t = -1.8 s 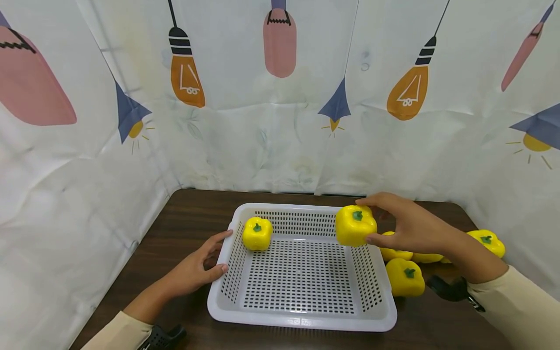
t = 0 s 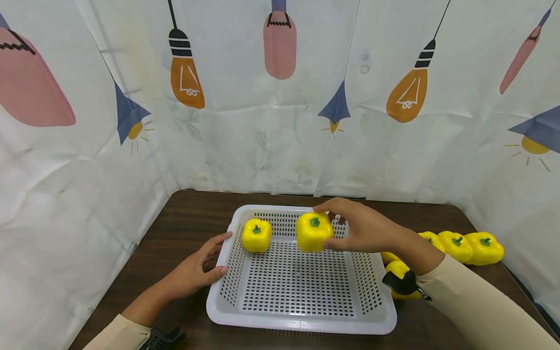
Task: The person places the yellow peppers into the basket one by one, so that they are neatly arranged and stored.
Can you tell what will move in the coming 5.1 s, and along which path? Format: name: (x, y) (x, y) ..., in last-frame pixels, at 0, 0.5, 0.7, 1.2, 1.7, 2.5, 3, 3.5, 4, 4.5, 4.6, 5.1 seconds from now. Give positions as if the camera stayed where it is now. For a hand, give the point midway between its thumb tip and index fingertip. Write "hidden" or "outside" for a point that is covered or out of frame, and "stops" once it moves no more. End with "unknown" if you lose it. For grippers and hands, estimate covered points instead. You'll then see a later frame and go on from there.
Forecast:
yellow bell pepper: (313, 231) (304, 236) (300, 237) (291, 239) (283, 246) (272, 250) (266, 253) (261, 257) (259, 260) (258, 261) stops
right hand: (312, 231) (300, 235) (296, 236) (287, 239) (276, 244) (265, 250) (259, 253) (254, 257) (252, 262) (250, 262) stops

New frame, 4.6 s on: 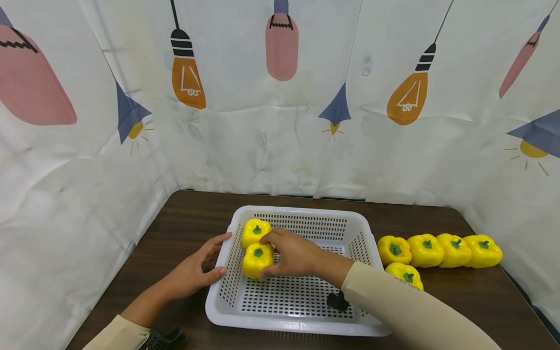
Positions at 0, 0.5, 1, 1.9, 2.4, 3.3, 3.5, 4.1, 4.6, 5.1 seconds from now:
right hand: (249, 263) (246, 262) (248, 263) (282, 247) (303, 242) (339, 243) (348, 244) (374, 253) (391, 263) (400, 274)

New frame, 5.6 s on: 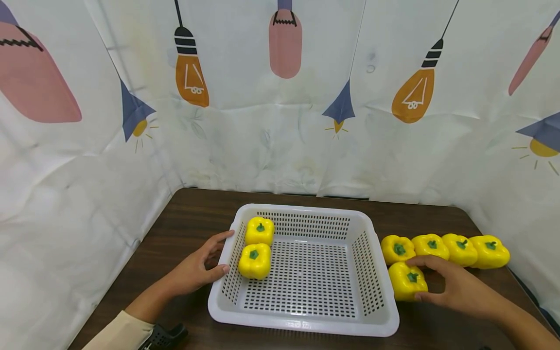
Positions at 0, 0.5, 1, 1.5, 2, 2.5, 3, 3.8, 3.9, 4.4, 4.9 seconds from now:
yellow bell pepper: (408, 282) (407, 282) (412, 272) (416, 260) (411, 253) (401, 250) (386, 251) (362, 255) (358, 256) (345, 263) (333, 266)
right hand: (406, 284) (406, 283) (413, 272) (416, 260) (411, 254) (401, 250) (385, 250) (360, 257) (357, 258) (342, 263) (329, 269)

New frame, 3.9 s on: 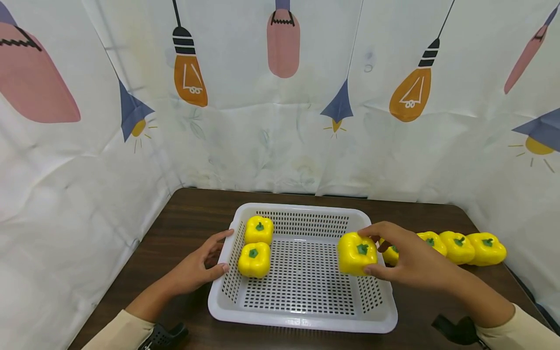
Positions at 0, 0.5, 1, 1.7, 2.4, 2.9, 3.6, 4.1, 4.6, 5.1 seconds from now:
yellow bell pepper: (357, 254) (344, 260) (332, 264) (315, 268) (307, 277) (299, 284) (283, 288) (273, 289) (262, 290) (254, 289)
right hand: (355, 256) (341, 261) (328, 267) (310, 271) (300, 280) (292, 286) (275, 290) (264, 292) (254, 292) (245, 293)

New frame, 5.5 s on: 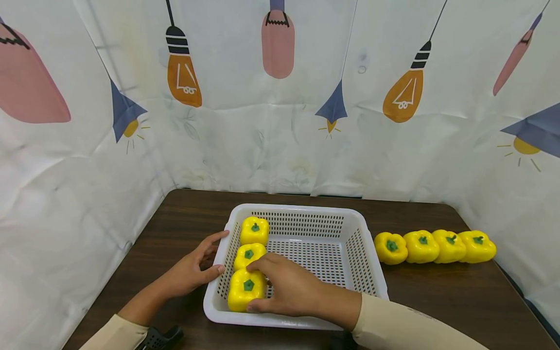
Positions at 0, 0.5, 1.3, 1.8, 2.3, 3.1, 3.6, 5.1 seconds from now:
right hand: (237, 294) (235, 294) (234, 296) (236, 295) (253, 293) (296, 286) (322, 278) (379, 253)

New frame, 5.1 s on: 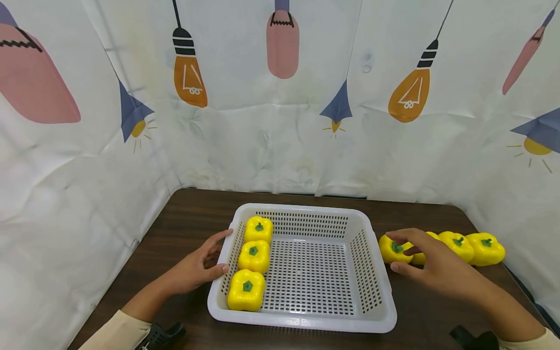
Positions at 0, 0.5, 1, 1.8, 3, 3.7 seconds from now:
right hand: (384, 254) (409, 243) (429, 237) (455, 234) (480, 233) (480, 239)

